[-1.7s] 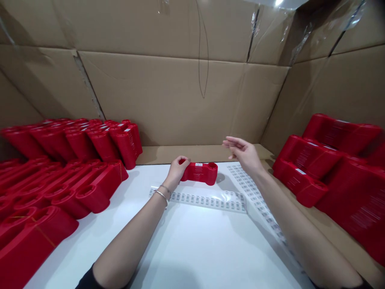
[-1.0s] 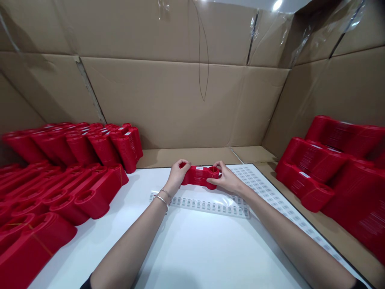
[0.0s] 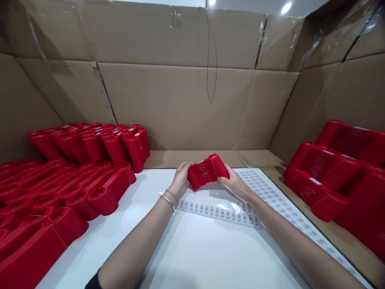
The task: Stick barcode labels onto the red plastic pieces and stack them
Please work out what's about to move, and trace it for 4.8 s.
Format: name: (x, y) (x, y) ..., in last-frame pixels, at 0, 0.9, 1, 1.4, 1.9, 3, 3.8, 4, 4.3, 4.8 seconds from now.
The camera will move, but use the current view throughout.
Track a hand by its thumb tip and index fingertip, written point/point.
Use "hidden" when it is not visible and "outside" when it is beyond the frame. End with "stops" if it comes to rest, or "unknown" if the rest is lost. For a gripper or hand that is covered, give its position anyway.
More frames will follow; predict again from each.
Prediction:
banded bundle of labelled red plastic pieces: (208, 172) (227, 150) (228, 150) (232, 148) (234, 146) (229, 149) (229, 149) (229, 149) (226, 150) (230, 148)
left hand: (193, 161)/(191, 165) (199, 135)/(193, 121) (198, 135)/(193, 120) (218, 152)/(208, 124) (234, 170)/(234, 152) (224, 161)/(223, 148) (221, 159)/(224, 148) (221, 159)/(224, 148) (222, 160)/(218, 152) (202, 139)/(192, 124)
right hand: (218, 178)/(216, 168) (260, 145)/(248, 138) (262, 145)/(248, 138) (266, 143)/(253, 135) (267, 141)/(257, 132) (257, 143)/(248, 135) (256, 146)/(250, 135) (255, 146)/(250, 134) (254, 145)/(246, 135) (263, 140)/(255, 132)

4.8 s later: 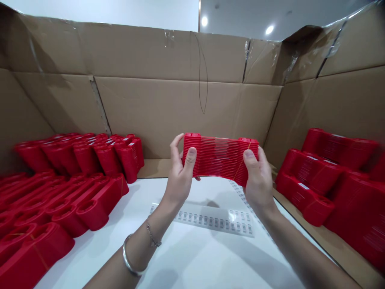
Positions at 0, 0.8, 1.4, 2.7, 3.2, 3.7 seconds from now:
banded bundle of labelled red plastic pieces: (220, 158) (215, 162) (215, 162) (227, 183) (224, 185) (204, 168)
left hand: (193, 150)/(185, 135) (187, 148)/(188, 140) (187, 148)/(196, 145) (199, 155)/(197, 143) (205, 159)/(207, 158) (185, 156)/(185, 152)
right hand: (248, 151)/(242, 142) (240, 153)/(238, 143) (239, 159)/(240, 142) (234, 165)/(210, 178) (232, 161)/(212, 179) (229, 154)/(214, 157)

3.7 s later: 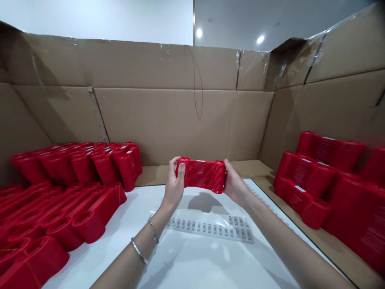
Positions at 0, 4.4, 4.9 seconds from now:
banded bundle of labelled red plastic pieces: (201, 174) (141, 169) (141, 169)
bundle of red ring-ended plastic pieces: (100, 211) hidden (129, 182)

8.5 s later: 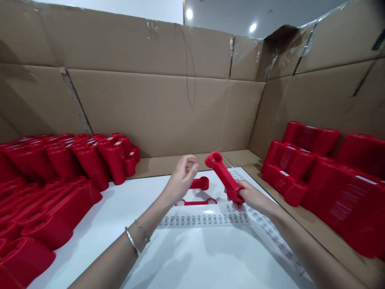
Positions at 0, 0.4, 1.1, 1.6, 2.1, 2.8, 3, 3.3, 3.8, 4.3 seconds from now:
bundle of red ring-ended plastic pieces: (225, 177) (232, 185) (233, 185) (233, 185) (232, 186) (231, 187) (232, 188) (232, 187) stops
single red ring-ended plastic piece: (196, 203) (196, 203) (194, 177) (194, 179) (194, 180) (193, 181) (193, 179) (191, 165) (191, 175) (193, 172)
strip of barcode labels: (197, 218) (186, 236) (188, 245) stops
left hand: (199, 169)/(200, 165) (201, 222)/(204, 217) (194, 178)/(195, 181) (198, 174)/(196, 179) (199, 175)/(197, 180) (194, 175)/(198, 174) (196, 183)/(198, 182) (199, 165)/(199, 167) (206, 168)/(207, 167) (208, 168)/(208, 173)
right hand: (236, 198)/(227, 195) (238, 206)/(232, 202) (237, 205)/(230, 202) (239, 208)/(230, 203) (239, 208)/(229, 204) (239, 209)/(230, 205) (239, 210)/(230, 205) (239, 208)/(228, 202) stops

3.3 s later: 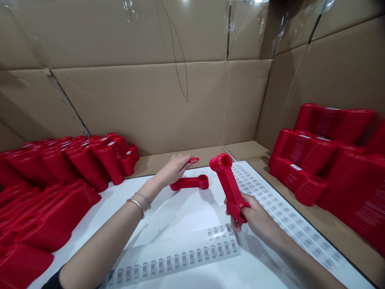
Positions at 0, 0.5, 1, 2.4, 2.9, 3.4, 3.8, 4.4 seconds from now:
bundle of red ring-ended plastic pieces: (229, 187) (231, 184) (230, 185) (231, 185) (213, 209) (212, 206) (213, 205) (210, 214)
single red ring-ended plastic piece: (185, 163) (186, 174) (189, 170) (192, 177) hidden hidden hidden hidden
strip of barcode labels: (174, 257) (174, 257) (174, 257) (174, 257) (150, 248) (150, 242) (152, 241) (167, 250)
left hand: (193, 163)/(194, 165) (201, 165)/(204, 163) (204, 166)/(205, 171) (199, 184)/(201, 180) (196, 232)/(201, 217) (198, 218)/(199, 223) (203, 218)/(203, 222) (209, 209)/(206, 218)
right hand: (236, 212)/(225, 205) (237, 210)/(226, 203) (239, 211)/(228, 204) (240, 210)/(230, 203) (228, 237)/(216, 231) (224, 235)/(214, 230) (224, 231)/(216, 228) (227, 236)/(217, 234)

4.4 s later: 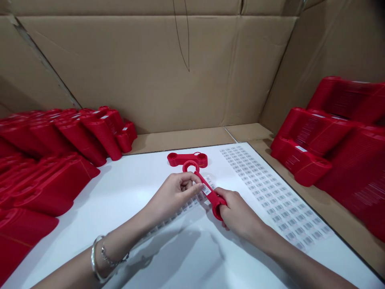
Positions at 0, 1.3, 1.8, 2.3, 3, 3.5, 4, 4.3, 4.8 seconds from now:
bundle of red ring-ended plastic pieces: (206, 189) (203, 193) (206, 187) (218, 171) (209, 182) (206, 183) (206, 185) (205, 184) (207, 180)
strip of barcode labels: (158, 226) (158, 226) (158, 226) (158, 226) (147, 208) (148, 205) (150, 202) stops
white barcode label: (206, 189) (204, 193) (206, 191) (213, 193) (204, 206) (201, 208) (199, 208) (199, 210) (199, 205)
left hand: (206, 184)/(202, 192) (204, 187)/(195, 187) (183, 172)/(190, 167) (189, 172)/(190, 175) (191, 190)/(197, 183) unknown
right hand: (221, 209)/(212, 207) (220, 215)/(211, 214) (223, 210)/(213, 206) (236, 194)/(223, 189) (224, 205)/(213, 200) (220, 206)/(210, 202) (221, 206)/(210, 203) (221, 206)/(209, 203) (222, 204)/(213, 201)

